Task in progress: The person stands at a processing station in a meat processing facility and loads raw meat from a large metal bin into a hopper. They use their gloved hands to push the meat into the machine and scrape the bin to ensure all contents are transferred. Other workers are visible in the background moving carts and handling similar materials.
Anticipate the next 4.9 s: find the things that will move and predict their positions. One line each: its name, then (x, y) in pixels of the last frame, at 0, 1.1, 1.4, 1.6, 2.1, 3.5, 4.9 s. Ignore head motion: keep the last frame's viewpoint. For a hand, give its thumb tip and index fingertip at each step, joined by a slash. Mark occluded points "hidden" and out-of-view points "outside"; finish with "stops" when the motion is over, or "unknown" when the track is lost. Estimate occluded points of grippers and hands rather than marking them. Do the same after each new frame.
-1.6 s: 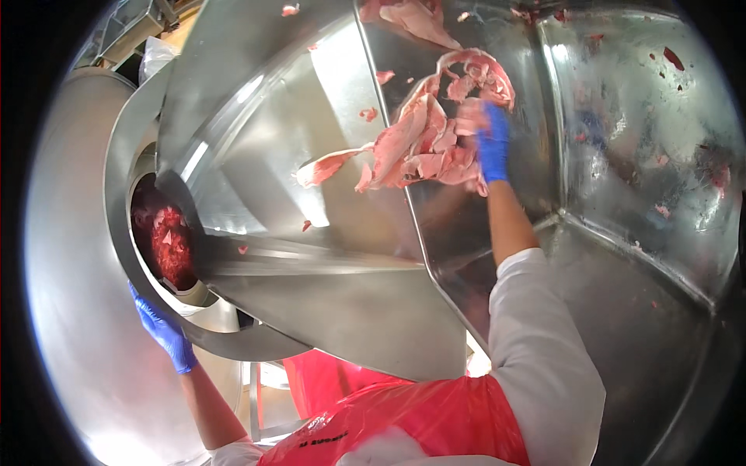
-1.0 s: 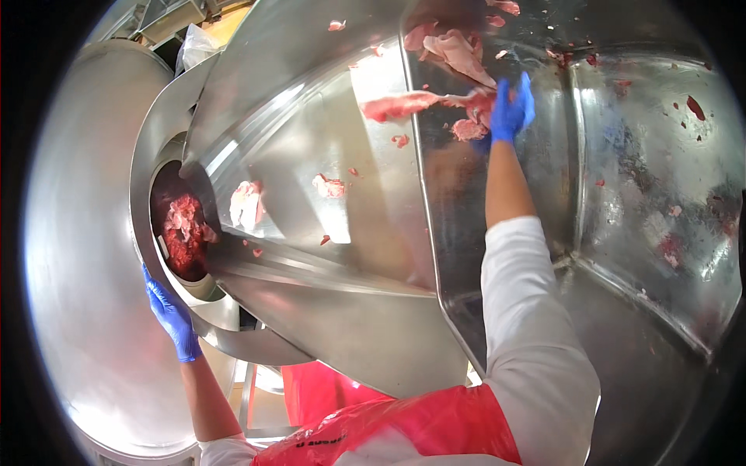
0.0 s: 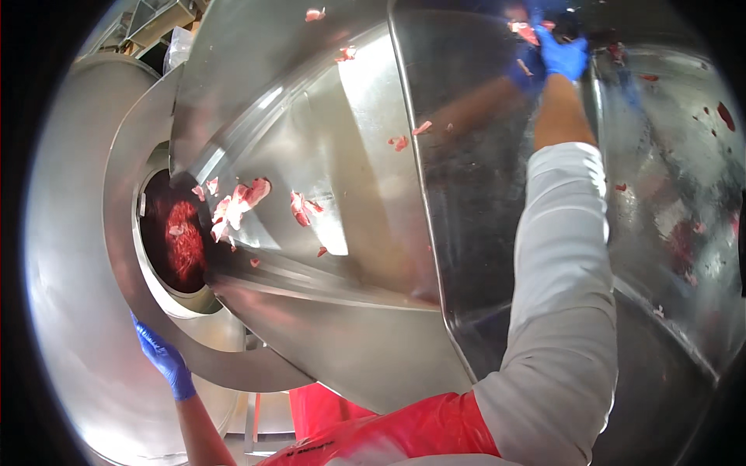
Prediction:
left hand: (140, 324)/(136, 309) (150, 287)/(140, 271) (146, 277)/(136, 262) (150, 271)/(138, 258) (154, 273)/(142, 255) (260, 340)/(250, 321) (257, 341)/(241, 332)
right hand: (541, 24)/(562, 23) (546, 213)/(557, 219) (388, 125)/(400, 111) (246, 255)/(254, 235) (424, 413)/(425, 406) (450, 385)/(463, 379) (451, 390)/(459, 385)

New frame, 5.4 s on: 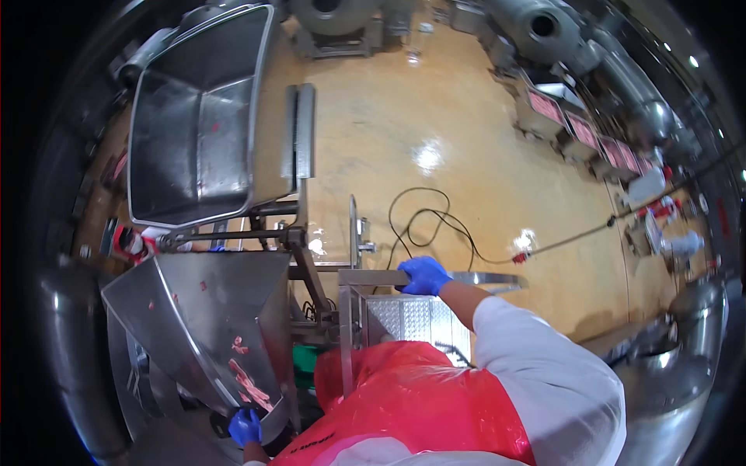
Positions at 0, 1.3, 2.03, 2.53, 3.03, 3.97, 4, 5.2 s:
left hand: (251, 412)/(246, 414) (255, 409)/(250, 413) (247, 398)/(244, 404) (243, 399)/(242, 406) stops

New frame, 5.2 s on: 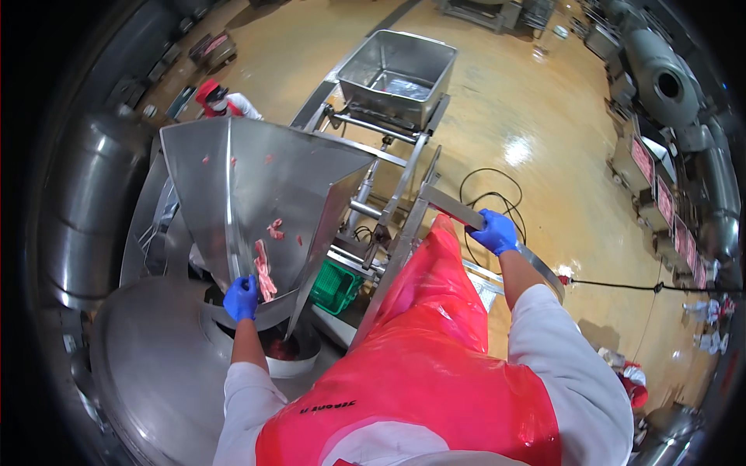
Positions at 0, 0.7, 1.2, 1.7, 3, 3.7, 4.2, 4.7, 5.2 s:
left hand: (252, 277)/(247, 282) (252, 276)/(247, 282) (252, 277)/(247, 283) (251, 277)/(246, 282) (238, 271)/(234, 277) unknown
right hand: (466, 230)/(477, 218) (469, 230)/(480, 220) (471, 231)/(481, 219) (474, 229)/(487, 219) (482, 218)/(494, 207) (475, 202)/(488, 191) (475, 194)/(489, 186) (477, 190)/(489, 179) (479, 187)/(491, 175)

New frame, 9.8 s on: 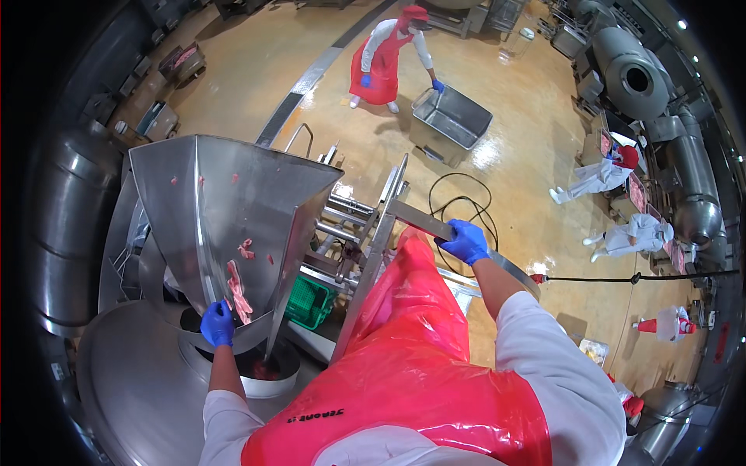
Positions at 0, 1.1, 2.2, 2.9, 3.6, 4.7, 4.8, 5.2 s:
right hand: (437, 242)/(447, 228) (437, 241)/(448, 228) (437, 239)/(449, 227) (446, 232)/(458, 222) (449, 233)/(461, 223) (443, 243)/(459, 231) stops

